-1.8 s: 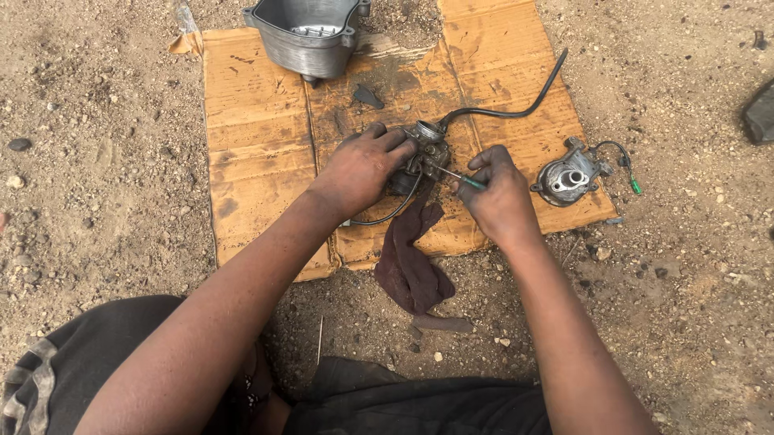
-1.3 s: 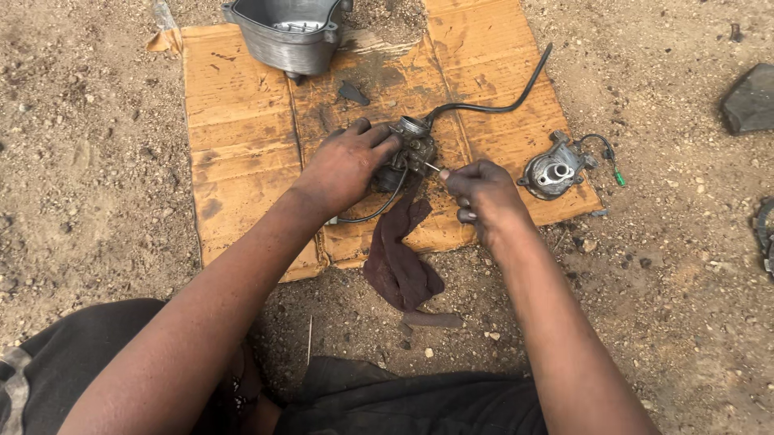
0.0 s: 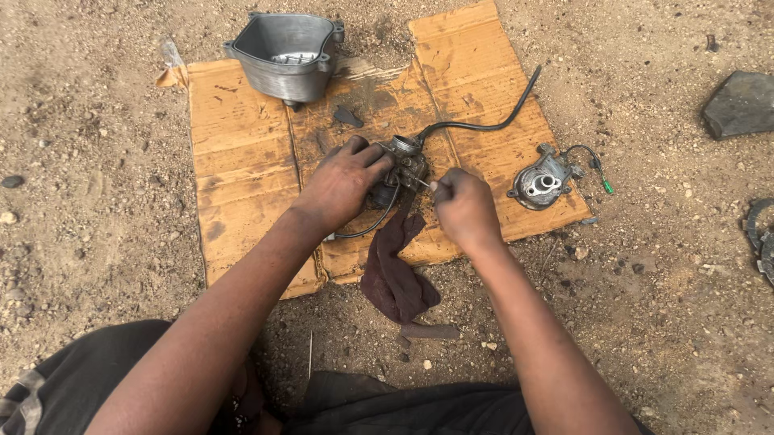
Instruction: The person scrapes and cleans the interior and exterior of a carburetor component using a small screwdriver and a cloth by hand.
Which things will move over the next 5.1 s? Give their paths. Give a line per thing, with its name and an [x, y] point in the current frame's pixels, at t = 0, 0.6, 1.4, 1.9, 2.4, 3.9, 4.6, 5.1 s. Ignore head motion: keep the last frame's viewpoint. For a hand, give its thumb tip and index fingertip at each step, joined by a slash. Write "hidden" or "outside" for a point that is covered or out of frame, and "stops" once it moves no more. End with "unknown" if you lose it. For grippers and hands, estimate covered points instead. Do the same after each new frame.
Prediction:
small green-handled screwdriver: [435, 188] [436, 195] [438, 194] [443, 202] [438, 197] [479, 169] [456, 179] [452, 182]
left hand: [368, 182]/[392, 158] [373, 183]/[396, 165] [375, 181]/[400, 164] [373, 182]/[398, 166] [393, 147]/[360, 120] [375, 123]/[362, 132] [364, 126]/[379, 157] [371, 130]/[383, 156]
right hand: [439, 183]/[447, 192] [440, 194]/[446, 203] [443, 197]/[442, 195] [434, 204]/[439, 199] [438, 204]/[439, 190] [479, 167]/[471, 180] [452, 180]/[451, 178] [445, 184]/[449, 180]

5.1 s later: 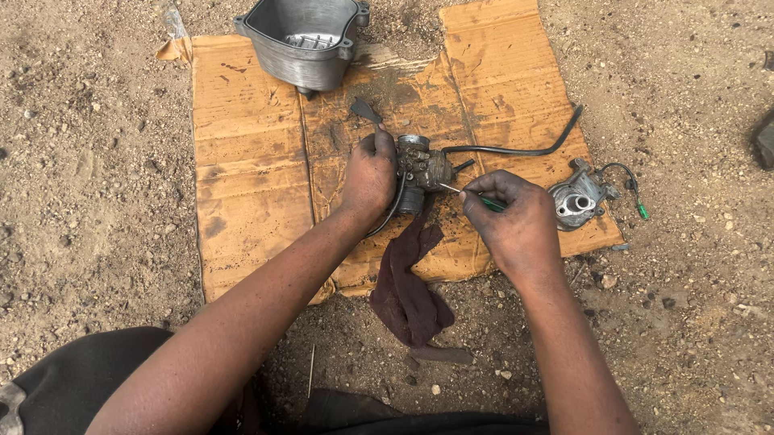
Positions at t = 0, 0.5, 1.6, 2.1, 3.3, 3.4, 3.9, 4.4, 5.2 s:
metal carburetor with black hose: [421, 168] [424, 170] [428, 177] [425, 176] [426, 181] [423, 179] [431, 185] [416, 198] [423, 192]
small green-handled screwdriver: [472, 196] [472, 197] [472, 207] [473, 201] [479, 231] [476, 235] [474, 231] [465, 249] [467, 249]
left hand: [383, 128]/[394, 156] [385, 129]/[395, 153] [394, 141]/[399, 155] [390, 137]/[397, 162] [398, 146]/[401, 146] [400, 146]/[405, 143] [419, 157]/[410, 133] [418, 238]/[396, 159] [416, 216]/[403, 156]
right hand: [464, 198]/[469, 193] [466, 201]/[470, 195] [470, 190]/[472, 214] [473, 210]/[480, 202] [475, 236]/[476, 227] [469, 234]/[471, 227] [469, 234]/[470, 224] [461, 258]/[467, 248] [461, 258]/[466, 250]

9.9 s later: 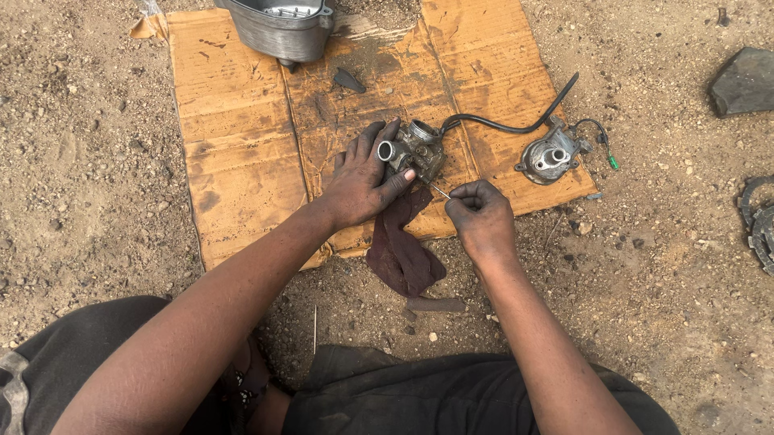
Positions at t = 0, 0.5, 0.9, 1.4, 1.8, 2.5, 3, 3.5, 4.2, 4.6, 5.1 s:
small green-handled screwdriver: [453, 201] [454, 202] [450, 203] [448, 197] [447, 200] [443, 198] [444, 202] [445, 199] [439, 199] [447, 198] [437, 197]
right hand: [449, 205]/[453, 199] [449, 205]/[451, 199] [447, 207]/[451, 201] [448, 198]/[450, 201] [440, 207]/[447, 202] [445, 203]/[446, 202] [446, 197]/[431, 205] [443, 198]/[445, 199] [440, 200]/[437, 209] [444, 198]/[444, 196] [438, 190]/[443, 209]

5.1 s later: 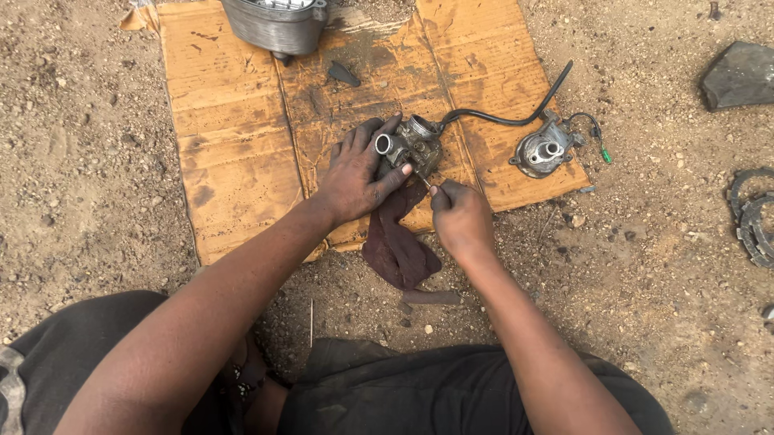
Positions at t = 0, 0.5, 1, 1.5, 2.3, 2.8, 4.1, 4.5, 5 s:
small green-handled screwdriver: [434, 191] [443, 201] [439, 193] [436, 192] [441, 190] [436, 187] [452, 187] [453, 192] [448, 193]
right hand: [434, 184]/[440, 202] [439, 191]/[438, 197] [439, 194]/[449, 200] [438, 195]/[436, 210] [439, 189]/[454, 197] [437, 185]/[442, 208] [448, 188]/[451, 188] [448, 191]/[450, 188] [446, 196]/[447, 195]

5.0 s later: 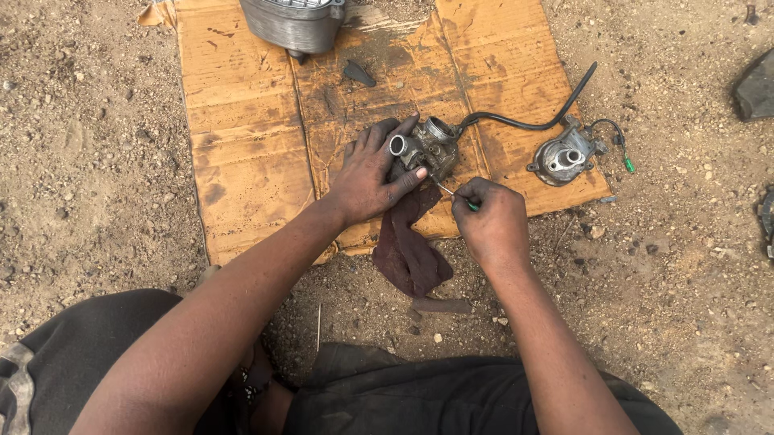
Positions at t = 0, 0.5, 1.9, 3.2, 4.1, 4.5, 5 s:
right hand: [459, 201]/[460, 200] [458, 197]/[458, 195] [451, 195]/[445, 209] [452, 200]/[446, 194] [465, 193]/[468, 192] [455, 198]/[463, 199] [458, 199]/[460, 202]

